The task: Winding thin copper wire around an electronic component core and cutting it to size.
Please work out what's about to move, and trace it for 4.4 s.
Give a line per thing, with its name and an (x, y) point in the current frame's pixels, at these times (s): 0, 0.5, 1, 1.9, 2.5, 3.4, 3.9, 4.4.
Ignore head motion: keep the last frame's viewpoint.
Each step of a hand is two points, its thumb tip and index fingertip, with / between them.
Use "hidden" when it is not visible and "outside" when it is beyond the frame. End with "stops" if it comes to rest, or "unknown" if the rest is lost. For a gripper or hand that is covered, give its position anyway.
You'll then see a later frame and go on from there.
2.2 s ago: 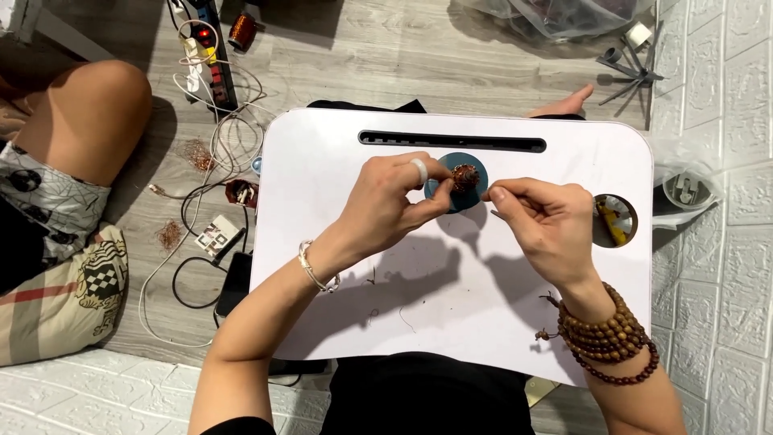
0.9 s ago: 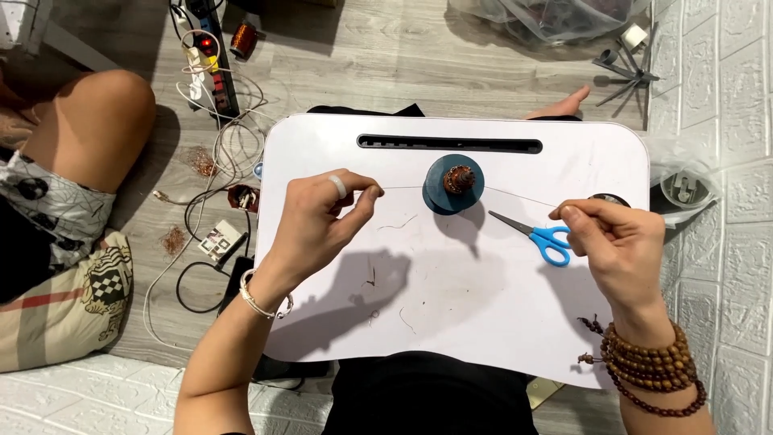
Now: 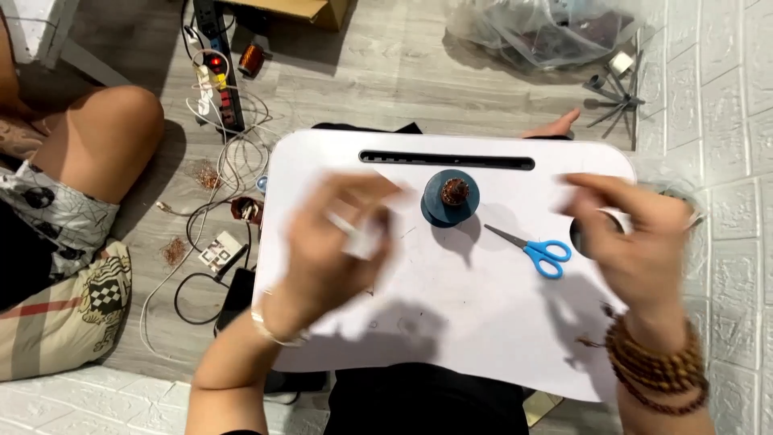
thin copper wire strand: hidden hidden hidden hidden hidden (469, 218) (464, 218) (454, 224)
left hand: (390, 214)/(401, 184) (445, 192)/(450, 186) (445, 193)/(448, 189) (449, 197)/(450, 208) (444, 193)/(449, 188) (444, 193)/(451, 191) (448, 193)/(447, 187) (456, 207)/(450, 191)
right hand: (569, 198)/(563, 178) (469, 216)/(461, 212) (475, 192)/(457, 168) (452, 205)/(446, 189) (453, 202)/(451, 182) (489, 216)/(463, 230) (480, 225)/(458, 241) (481, 226)/(453, 238)

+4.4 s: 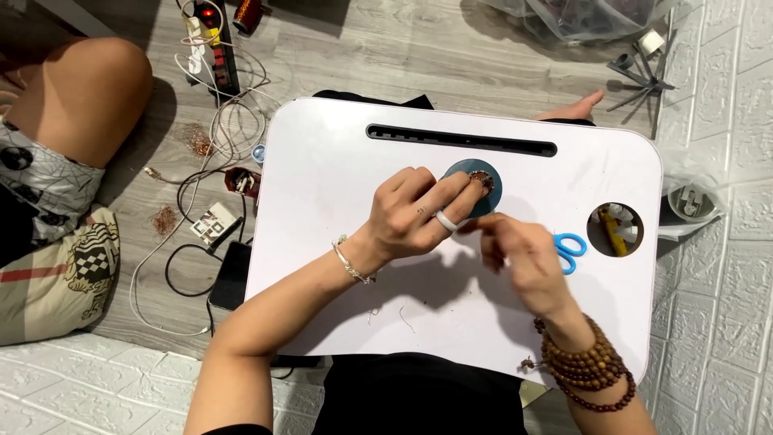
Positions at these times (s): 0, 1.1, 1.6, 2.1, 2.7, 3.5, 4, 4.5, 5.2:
thin copper wire strand: (476, 215) (469, 199) (477, 197) (476, 201) (478, 198) (489, 206) (506, 206) (509, 213) (511, 234)
left hand: (482, 199)/(477, 180) (467, 188)/(475, 176) (471, 191)/(481, 183) (472, 195)/(482, 189) (471, 191)/(482, 188) (460, 185)/(471, 187) (423, 196)/(435, 194) (398, 205)/(410, 205) (391, 229)/(398, 217)
right hand: (503, 219)/(470, 229) (478, 212)/(470, 203) (478, 215)/(460, 217) (472, 211)/(457, 217) (483, 203)/(466, 210) (518, 200)/(516, 238) (535, 211)/(537, 252) (555, 224)/(557, 268) (571, 265)/(548, 279)

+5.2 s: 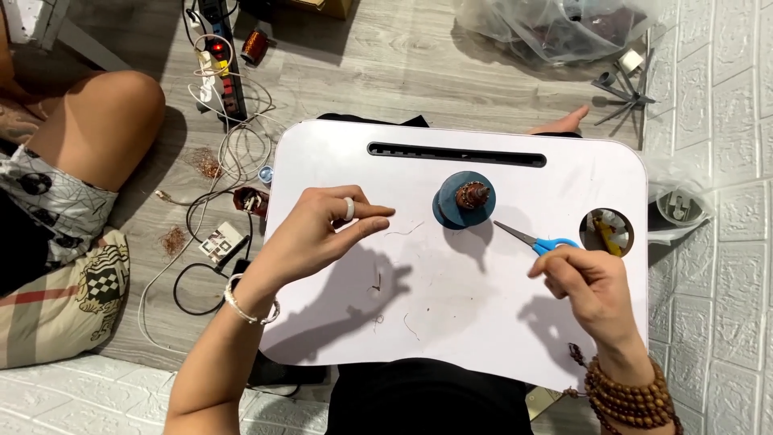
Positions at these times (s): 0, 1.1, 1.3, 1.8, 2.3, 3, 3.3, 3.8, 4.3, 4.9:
thin copper wire strand: (498, 230) (485, 204) (487, 203) (499, 204) (502, 213) (502, 212) (493, 211) (473, 209) (466, 211) (467, 203)
left hand: (385, 227)/(392, 217) (481, 193)/(473, 193) (474, 192)/(473, 192) (436, 204)/(439, 205) (413, 194)/(415, 194) (392, 203)/(393, 189) (446, 210)/(455, 185) (453, 199)/(464, 193) (455, 205)/(474, 203) (457, 195)/(470, 195)
right hand: (557, 259)/(537, 274) (488, 206)/(476, 234) (499, 205)/(486, 233) (522, 206)/(512, 232) (571, 247)/(560, 269) (601, 244)/(585, 242) (504, 211)/(506, 194) (477, 210)/(473, 203) (462, 222)/(459, 210) (472, 211)/(464, 211)

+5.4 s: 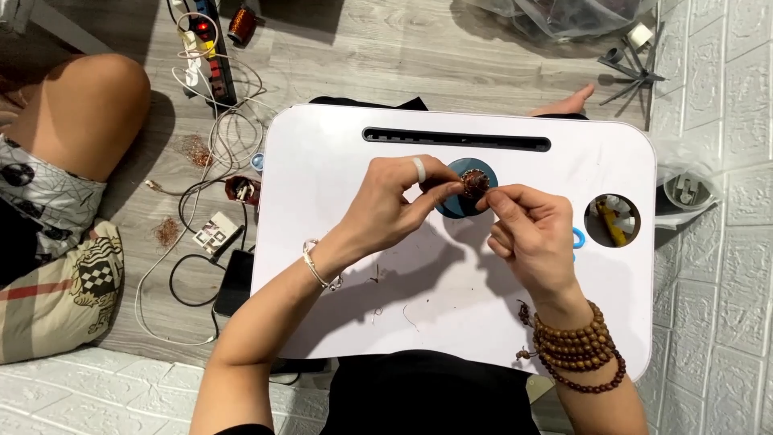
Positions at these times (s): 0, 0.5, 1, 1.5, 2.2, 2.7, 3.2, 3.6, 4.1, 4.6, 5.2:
thin copper wire strand: (476, 196) (496, 202) (496, 203) (499, 217) (481, 229) (479, 194) (479, 199) (480, 205) (498, 206) (496, 215) hidden
left hand: (455, 184)/(465, 182) (430, 185)/(441, 185) (381, 200)/(384, 198) (445, 209)/(450, 182) (481, 187)/(477, 176) (474, 188)/(480, 190) (464, 188)/(471, 188) (452, 189)/(459, 196) (421, 185)/(429, 189) (409, 182)/(420, 183) (453, 216)/(464, 168)
right hand: (496, 194)/(481, 205) (521, 205)/(504, 211) (545, 220)/(533, 224) (526, 241)/(516, 234) (511, 249)/(476, 241) (469, 206)/(454, 214) (491, 202)/(478, 207) (503, 206)/(490, 212) (533, 217)/(519, 220) (562, 244)/(545, 246) (453, 210)/(481, 178)

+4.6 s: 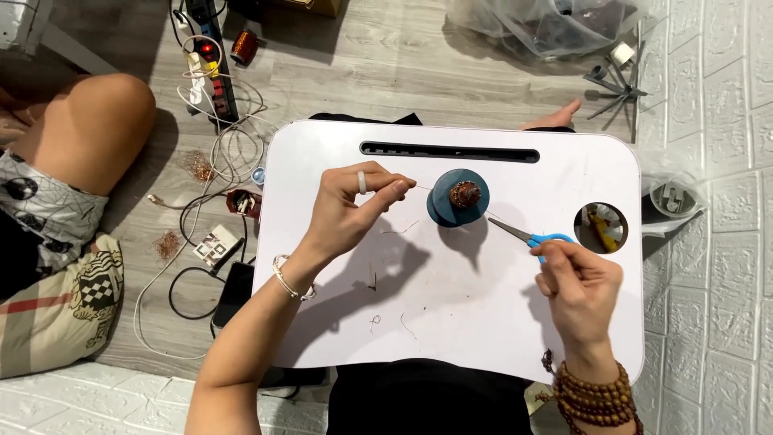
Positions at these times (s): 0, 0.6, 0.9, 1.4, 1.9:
left hand: (405, 185)/(415, 185) (447, 216)/(456, 171) (462, 201)/(477, 177) (464, 191)/(478, 185) (467, 196)/(480, 184)
right hand: (551, 243)/(536, 246) (448, 213)/(473, 183) (464, 212)/(478, 189) (470, 194)/(474, 194) (476, 202)/(477, 197)

